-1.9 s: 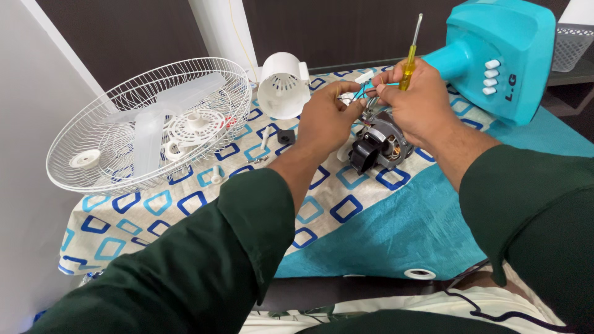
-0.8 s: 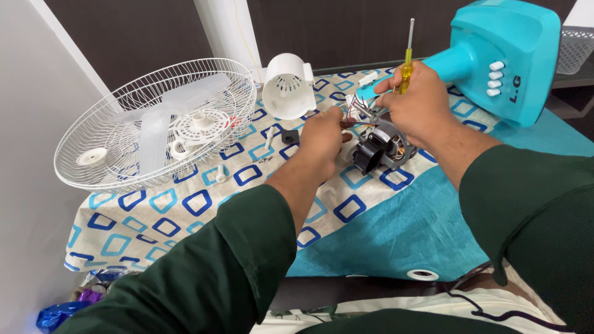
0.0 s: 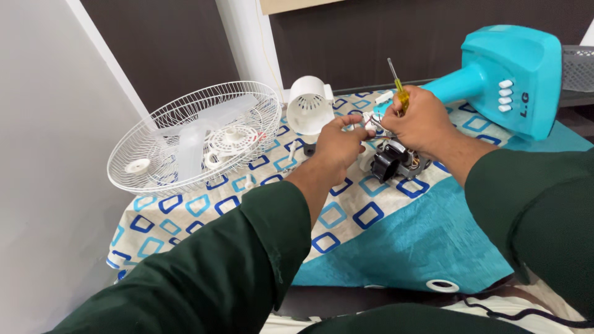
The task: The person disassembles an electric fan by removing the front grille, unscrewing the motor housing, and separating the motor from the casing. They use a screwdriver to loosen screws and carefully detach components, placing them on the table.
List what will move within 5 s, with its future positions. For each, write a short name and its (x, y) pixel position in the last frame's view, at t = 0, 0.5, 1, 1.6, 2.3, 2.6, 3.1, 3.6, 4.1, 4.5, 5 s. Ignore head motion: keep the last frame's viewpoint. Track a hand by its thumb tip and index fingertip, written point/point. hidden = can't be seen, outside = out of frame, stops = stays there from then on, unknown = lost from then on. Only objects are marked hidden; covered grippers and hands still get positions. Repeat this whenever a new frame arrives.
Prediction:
yellow-handled screwdriver: (399, 87) (400, 85) (397, 85) (394, 88) (406, 81) (419, 78) (402, 84) (392, 88) (384, 98) (397, 84) (445, 82)
left hand: (366, 134)/(363, 124) (364, 128)/(366, 134) (371, 126)/(370, 138) (366, 121)/(370, 130) (363, 131)/(364, 143) (372, 127)/(376, 135) (390, 116)/(391, 119) (356, 121)/(368, 130) (366, 123)/(369, 129) (356, 140)/(351, 143) (395, 171)/(378, 143)
right hand: (383, 119)/(398, 111) (384, 120)/(397, 112) (388, 118)/(392, 108) (381, 121)/(385, 107) (396, 105)/(403, 103) (399, 109)/(407, 98) (393, 113)/(397, 108) (388, 108)/(394, 107) (377, 123)/(385, 119) (393, 106)/(400, 105) (412, 107)/(417, 104)

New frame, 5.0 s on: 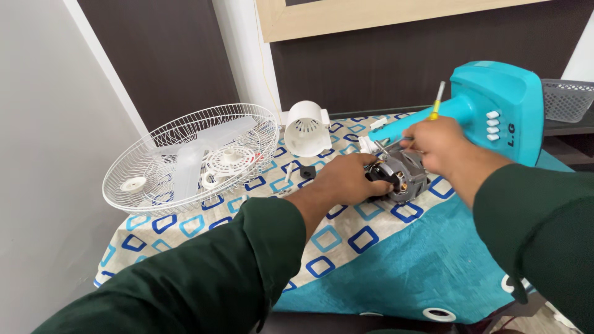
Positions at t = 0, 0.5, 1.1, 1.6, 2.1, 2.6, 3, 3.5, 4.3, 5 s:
yellow-handled screwdriver: (435, 109) (466, 141) (468, 152) (451, 156) (441, 159) (440, 164) (444, 162) (374, 187) (477, 173) (480, 158)
grey metal fan motor with wires: (397, 176) (397, 174) (396, 177) (399, 178) (381, 183) (380, 185) (379, 185) (369, 180) (379, 183) (379, 180)
left hand: (389, 192)/(373, 165) (385, 181)/(377, 154) (382, 168)/(373, 163) (385, 199)/(380, 172) (362, 187)/(355, 169) (359, 194)/(339, 175) (355, 195)/(337, 173) (357, 204)/(351, 175) (356, 199)/(351, 177) (353, 191)/(348, 177)
right hand: (405, 131)/(410, 128) (442, 148)/(457, 162) (436, 160)/(451, 169) (425, 164)/(441, 179) (415, 173)/(433, 186) (412, 176)/(436, 189) (415, 176)/(431, 188) (361, 194)/(376, 186) (428, 183)/(450, 192) (474, 156)/(471, 188)

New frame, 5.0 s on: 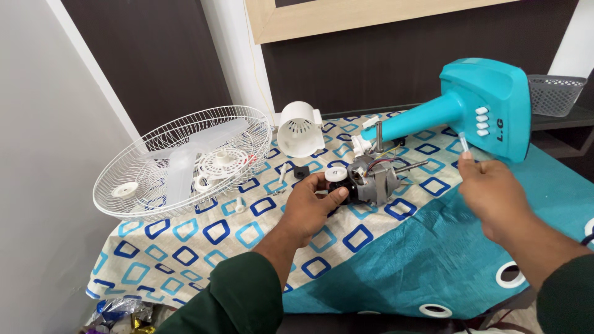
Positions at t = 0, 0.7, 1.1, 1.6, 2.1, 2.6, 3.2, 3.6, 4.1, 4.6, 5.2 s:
yellow-handled screwdriver: (467, 156) (408, 155) (423, 140) (444, 129) (467, 143) (462, 177) (475, 185) stops
grey metal fan motor with wires: (370, 180) (369, 182) (369, 182) (369, 182) (370, 182) (369, 182) (367, 183) (367, 184) (350, 188) (327, 176) (325, 175)
left hand: (346, 192)/(341, 178) (345, 193)/(340, 180) (345, 195)/(341, 182) (346, 195)/(339, 181) (345, 193)/(340, 182) (346, 194)/(340, 181) (344, 185)/(335, 151) (361, 179)/(371, 172) (334, 172)/(345, 166) (303, 159)/(308, 161) (298, 159)/(303, 165)
right hand: (462, 155)/(460, 185) (380, 164)/(376, 156) (393, 148)/(393, 150) (408, 133)/(409, 138) (440, 146)/(452, 162) (466, 191)/(467, 166) (414, 181)/(412, 170) (412, 181)/(411, 175) (412, 179)/(414, 167) (406, 181)/(409, 176) (358, 180)/(362, 144)

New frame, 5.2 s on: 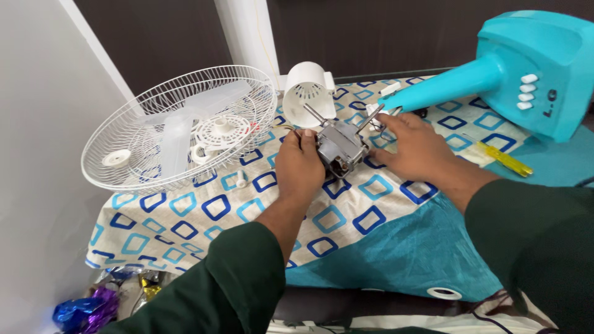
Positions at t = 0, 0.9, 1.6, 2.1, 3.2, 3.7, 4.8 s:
grey metal fan motor with wires: (338, 148) (335, 146) (342, 145) (339, 143) (371, 112) stops
teal fan base with neck: (513, 74) (519, 77) (520, 83) (522, 83) (519, 85) (517, 84) (521, 78)
left hand: (308, 130)/(313, 137) (300, 132)/(310, 143) (305, 122)/(318, 135) (341, 168)/(319, 157) (364, 113)/(349, 109) (366, 130)/(338, 110) (421, 166)/(379, 140)
right hand: (373, 155)/(380, 114) (442, 137)/(457, 150) (440, 158)/(455, 165) (433, 162)/(450, 168) (427, 162)/(443, 167) (428, 163)/(443, 168) (410, 132)/(432, 128)

